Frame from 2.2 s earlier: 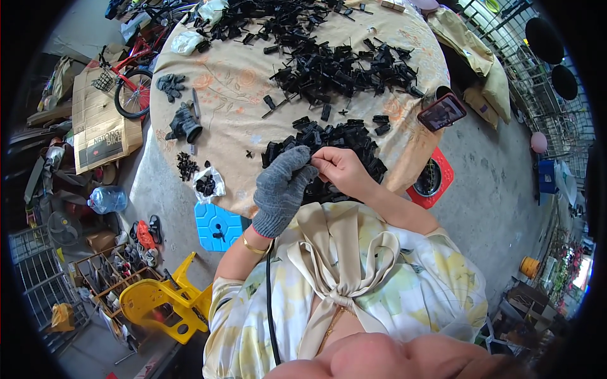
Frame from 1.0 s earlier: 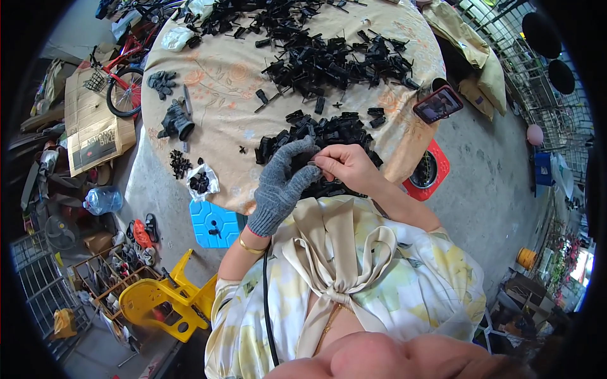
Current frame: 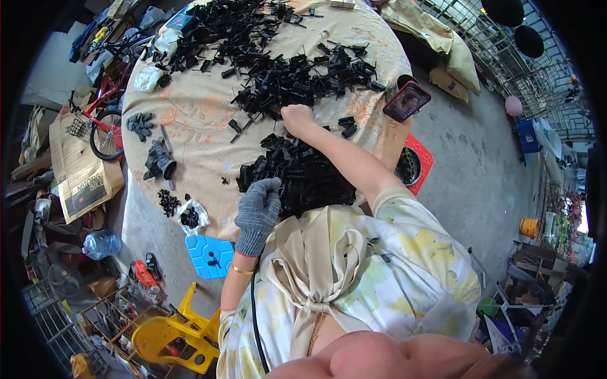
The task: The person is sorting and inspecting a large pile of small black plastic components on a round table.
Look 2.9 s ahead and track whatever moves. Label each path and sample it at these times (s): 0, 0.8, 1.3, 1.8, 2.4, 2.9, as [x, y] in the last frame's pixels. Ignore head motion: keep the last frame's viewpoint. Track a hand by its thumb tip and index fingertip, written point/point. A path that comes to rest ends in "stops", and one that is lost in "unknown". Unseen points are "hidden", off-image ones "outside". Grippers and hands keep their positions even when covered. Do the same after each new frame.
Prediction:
small metal trimming blade: hidden [283, 170] [273, 179] [278, 183] [285, 194] [279, 179]
black plastic component: [285, 114] [265, 170] [262, 181] [268, 185] [272, 186] [266, 185]
left hand: [272, 195]/[273, 182] [262, 185]/[253, 159] [273, 185]/[259, 166] [275, 191]/[269, 174] [254, 187]/[259, 165] [282, 192]/[270, 167]
right hand: [285, 119]/[286, 117] [283, 177]/[275, 167] [275, 177]/[276, 180] [277, 183]/[276, 188] [282, 199]/[283, 191] [279, 179]/[277, 183]

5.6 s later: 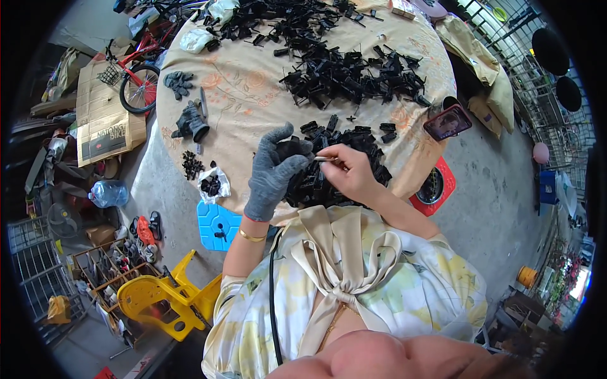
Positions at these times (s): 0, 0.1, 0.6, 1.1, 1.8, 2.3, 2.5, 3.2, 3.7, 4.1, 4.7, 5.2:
small metal trimming blade: [323, 158] [320, 158] [317, 163] [333, 171] [331, 164] [323, 168] [324, 164] [326, 149] [327, 139] [321, 150] [320, 158] [338, 159]
black plastic component: [295, 150] [300, 154] [310, 165] [317, 162] [317, 171] [312, 168] [315, 170] hidden hidden hidden hidden hidden
black plastic component: hidden hidden hidden hidden hidden hidden hidden [353, 87] [310, 139] [308, 149] [314, 156] [320, 153]
left hand: [297, 164]/[292, 133] [306, 163]/[295, 139] [309, 171]/[305, 153] [300, 159]/[305, 136] [329, 184]/[322, 150] [322, 177]/[318, 156] [319, 177]/[315, 161] [284, 162]/[283, 148] [321, 157]/[309, 119] [317, 158]/[305, 133] [314, 166]/[310, 149] [297, 151]/[307, 134]
right hand: [321, 166]/[318, 159] [323, 160]/[320, 158] [317, 162]/[313, 167] [326, 176]/[330, 169] [323, 172]/[325, 163] [323, 167]/[321, 175] [320, 164]/[316, 169] [353, 89]/[356, 87] [316, 146]/[315, 144] [327, 149]/[324, 152] [319, 157]/[318, 165] [330, 165]/[334, 159]

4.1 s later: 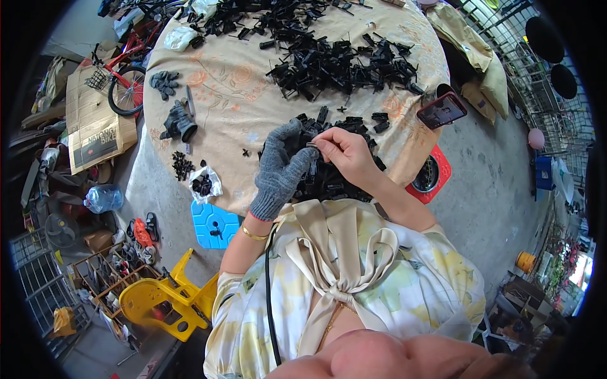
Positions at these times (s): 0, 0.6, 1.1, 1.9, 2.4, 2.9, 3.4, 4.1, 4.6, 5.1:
small metal trimming blade: [312, 145] [311, 153] [330, 153] [314, 161] [339, 116] [356, 85] [317, 158] [315, 155] [318, 156] [322, 156]
black plastic component: [298, 144] [304, 152] [310, 149] [303, 160] [308, 158] [278, 141] [279, 137] [280, 130] stops
black plastic component: hidden hidden hidden hidden hidden [353, 86] [313, 140] [304, 152] [310, 159] [310, 158]
left hand: [308, 153]/[294, 128] [306, 161]/[300, 144] [287, 147]/[297, 128] [313, 168]/[307, 144] [310, 163]/[308, 148] [286, 157]/[283, 145] [305, 151]/[307, 118] [322, 167]/[311, 139] [312, 165]/[309, 146] [314, 168]/[309, 134]
right hand: [318, 143]/[315, 146] [310, 152]/[309, 160] [322, 160]/[325, 154] [317, 160]/[314, 163] [316, 155]/[314, 157] [357, 88]/[359, 86] [315, 164]/[313, 158] [316, 154]/[313, 155] [314, 155]/[309, 160] [318, 163]/[320, 153]

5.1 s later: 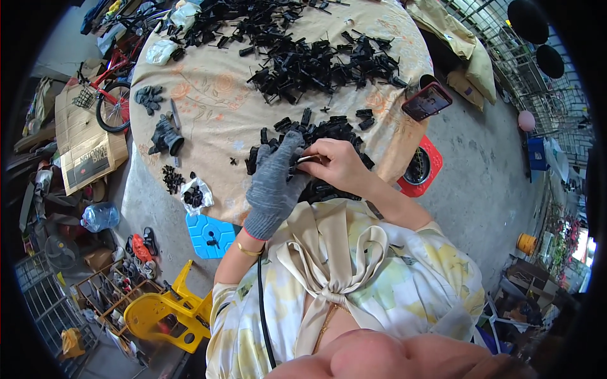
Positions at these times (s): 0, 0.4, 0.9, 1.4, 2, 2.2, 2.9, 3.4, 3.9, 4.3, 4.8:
small metal trimming blade: [307, 158] [321, 164] [304, 167] [322, 130] [336, 102] [340, 95] [305, 149] [314, 149] [324, 150] [314, 162] [302, 165]
black plastic component: [296, 161] [312, 178] [291, 166] [300, 169] hidden hidden hidden hidden hidden hidden hidden
black plastic component: hidden hidden hidden hidden [348, 82] [335, 89] [293, 148] [296, 162] [307, 162] [305, 172] [291, 167]
left hand: [301, 170]/[292, 137] [305, 190]/[306, 175] [301, 175]/[293, 154] [301, 177]/[300, 161] [283, 167]/[280, 147] [284, 161]/[269, 137] [300, 158]/[291, 134] [301, 168]/[293, 149] [301, 182]/[291, 149] [306, 185]/[306, 178] [298, 173]/[292, 156]
right hand: [304, 165]/[305, 155] [316, 173]/[311, 166] [311, 166]/[308, 167] [306, 167]/[304, 171] [353, 90]/[352, 84] [343, 98]/[343, 97] [312, 149]/[306, 148] [301, 158]/[297, 162] [314, 164]/[313, 153] [311, 170]/[305, 163] [306, 163]/[305, 166]

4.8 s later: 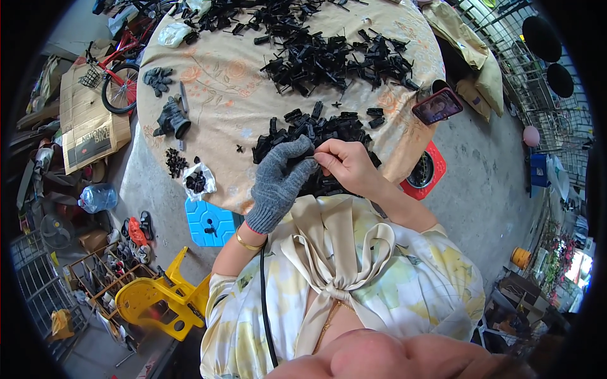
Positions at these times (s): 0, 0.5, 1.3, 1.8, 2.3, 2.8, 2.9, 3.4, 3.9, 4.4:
small metal trimming blade: [312, 157] hidden hidden [322, 136] [318, 144] [315, 153] [317, 156] [320, 159] [320, 158] hidden
black plastic component: hidden hidden [306, 126] [308, 134] [306, 145] [305, 150] [308, 152] [313, 156] [309, 156] [316, 159]
left hand: [308, 165]/[303, 148] [297, 157]/[296, 144] [312, 136]/[299, 101] [312, 148]/[304, 107] [319, 163]/[313, 129] [317, 161]/[312, 137] [318, 164]/[313, 135] [323, 171]/[321, 138] [320, 168]/[316, 141] [318, 166]/[316, 143]
right hand: [316, 155]/[315, 159] [327, 118]/[334, 114] [307, 124]/[313, 129] [318, 140]/[325, 145] [317, 150]/[321, 159] [319, 153]/[319, 157] [320, 156]/[319, 159] [325, 159]/[323, 159] [325, 160]/[323, 159] [321, 157]/[317, 160]

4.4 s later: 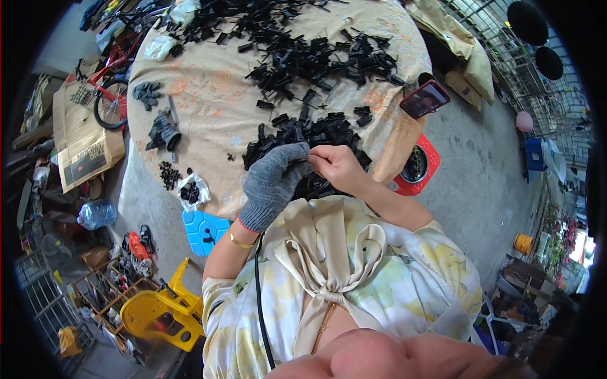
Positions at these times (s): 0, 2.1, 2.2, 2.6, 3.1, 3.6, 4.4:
small metal trimming blade: hidden hidden hidden hidden [347, 151] [318, 159] [309, 155]
black plastic component: [265, 104] [265, 104] [265, 104] [263, 106] [269, 108] [311, 150] [299, 153]
left hand: [304, 169]/[300, 146] [296, 166]/[292, 152] [295, 167]/[292, 153] [260, 120]/[259, 107] [265, 114]/[265, 105] [304, 159]/[304, 137] [309, 162]/[302, 133]
right hand: [306, 159]/[303, 163] [300, 159]/[298, 163] [299, 159]/[297, 163] [335, 152]/[328, 150] [345, 159]/[345, 141] [313, 167]/[316, 162] [315, 159]/[309, 157]

